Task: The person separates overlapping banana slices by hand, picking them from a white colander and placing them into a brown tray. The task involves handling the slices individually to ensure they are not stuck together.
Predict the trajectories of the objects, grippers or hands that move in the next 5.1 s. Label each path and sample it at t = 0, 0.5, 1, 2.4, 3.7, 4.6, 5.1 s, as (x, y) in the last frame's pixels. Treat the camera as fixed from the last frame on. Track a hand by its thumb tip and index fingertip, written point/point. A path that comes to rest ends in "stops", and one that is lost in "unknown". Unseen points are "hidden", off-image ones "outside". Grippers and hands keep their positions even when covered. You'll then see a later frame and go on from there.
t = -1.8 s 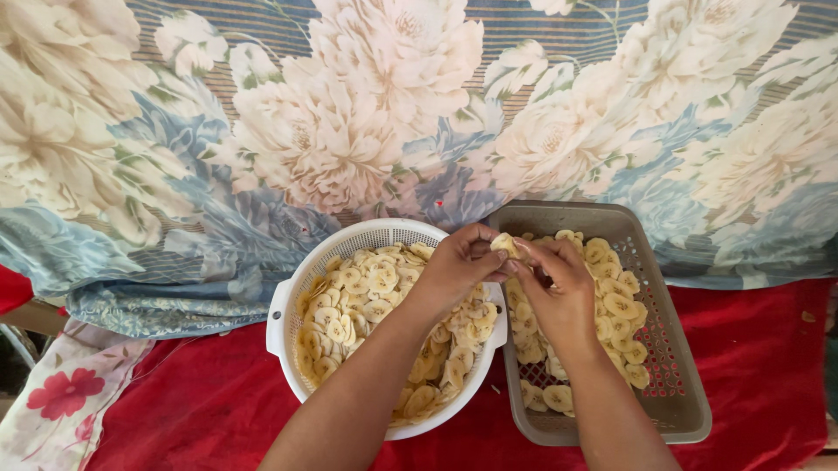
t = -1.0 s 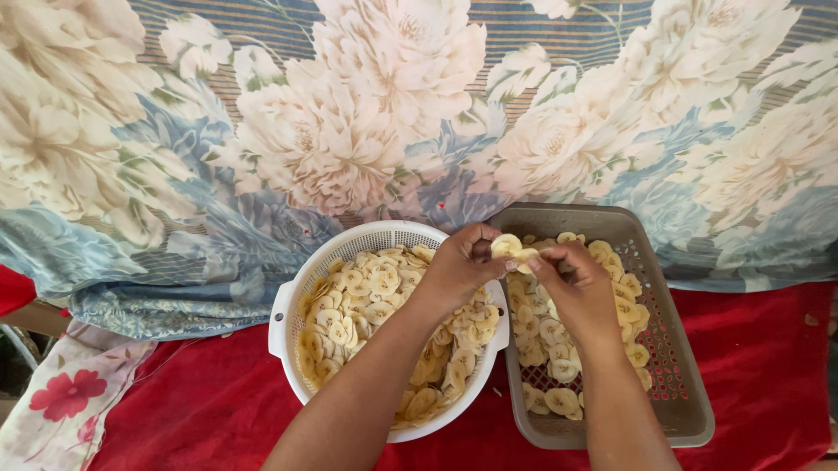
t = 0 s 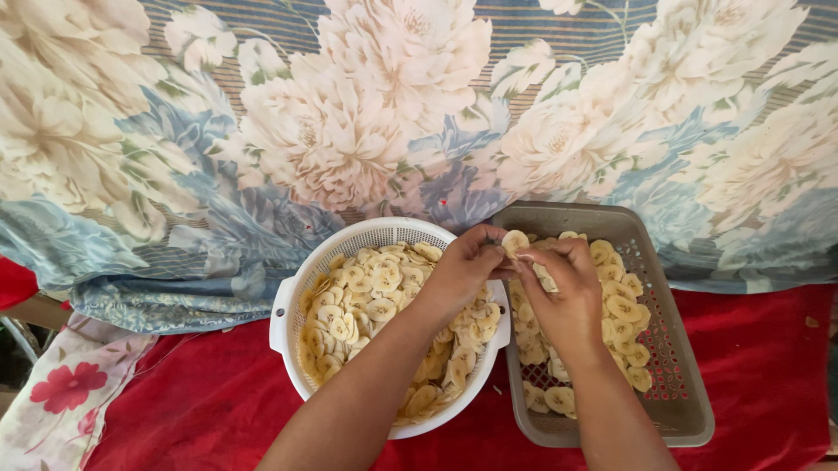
small stack of banana slices: (515, 243) (519, 248) (580, 240) hidden hidden hidden hidden
left hand: (501, 248)/(511, 240) (505, 249)/(515, 240) (465, 222)/(469, 207) (369, 328)/(371, 309) (490, 227)/(503, 209) (508, 242)/(507, 217) (513, 241)/(519, 216)
right hand: (518, 265)/(524, 250) (572, 253)/(578, 245) (596, 245)/(605, 242) (501, 288)/(484, 266) (601, 225)/(594, 221) (603, 228)/(607, 221) (536, 251)/(534, 235)

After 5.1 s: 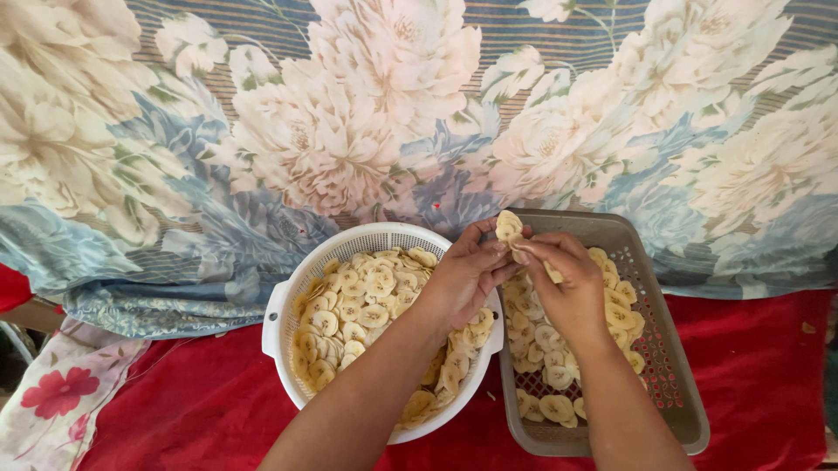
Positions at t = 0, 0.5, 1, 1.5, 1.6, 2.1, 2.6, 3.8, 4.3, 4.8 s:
clump of overlapping banana slices: (509, 229) (503, 234) (501, 234) (500, 236) (495, 232) (500, 232) (500, 236) (529, 239) (512, 238) (514, 236)
left hand: (500, 246)/(506, 221) (504, 247)/(499, 223) (507, 252)/(500, 224) (509, 257)/(498, 227) (505, 254)/(495, 224) (509, 256)/(499, 222) (513, 258)/(499, 228) (520, 267)/(527, 227) (504, 245)/(516, 224) (509, 250)/(519, 226)
right hand: (523, 255)/(520, 240) (555, 242)/(560, 221) (523, 266)/(517, 238) (564, 239)/(566, 226) (569, 240)/(574, 227) (530, 258)/(526, 245) (556, 249)/(559, 240) (528, 252)/(538, 242) (553, 244)/(559, 234) (571, 237)/(568, 234)

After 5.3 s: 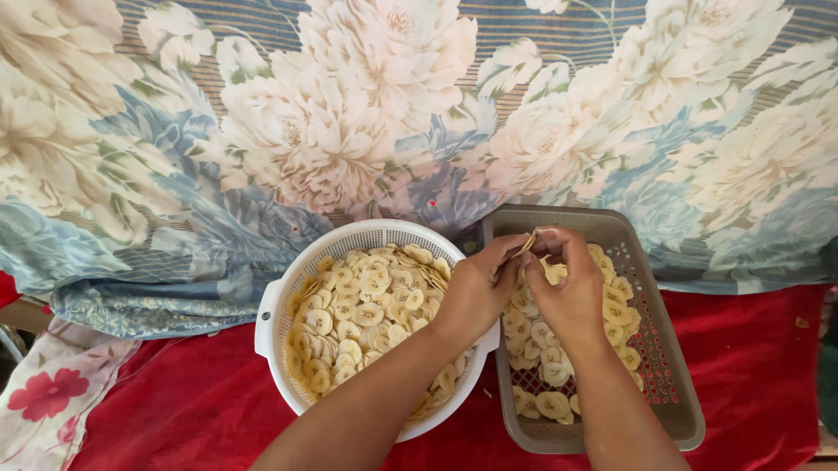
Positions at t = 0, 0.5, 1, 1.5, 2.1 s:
left hand: (515, 264)/(523, 236) (507, 250)/(516, 233) (513, 251)/(508, 244) (490, 259)/(502, 239) (450, 363)/(492, 338)
right hand: (529, 255)/(540, 233) (562, 244)/(561, 231) (587, 233)/(584, 230) (586, 233)/(575, 237) (590, 232)/(603, 228)

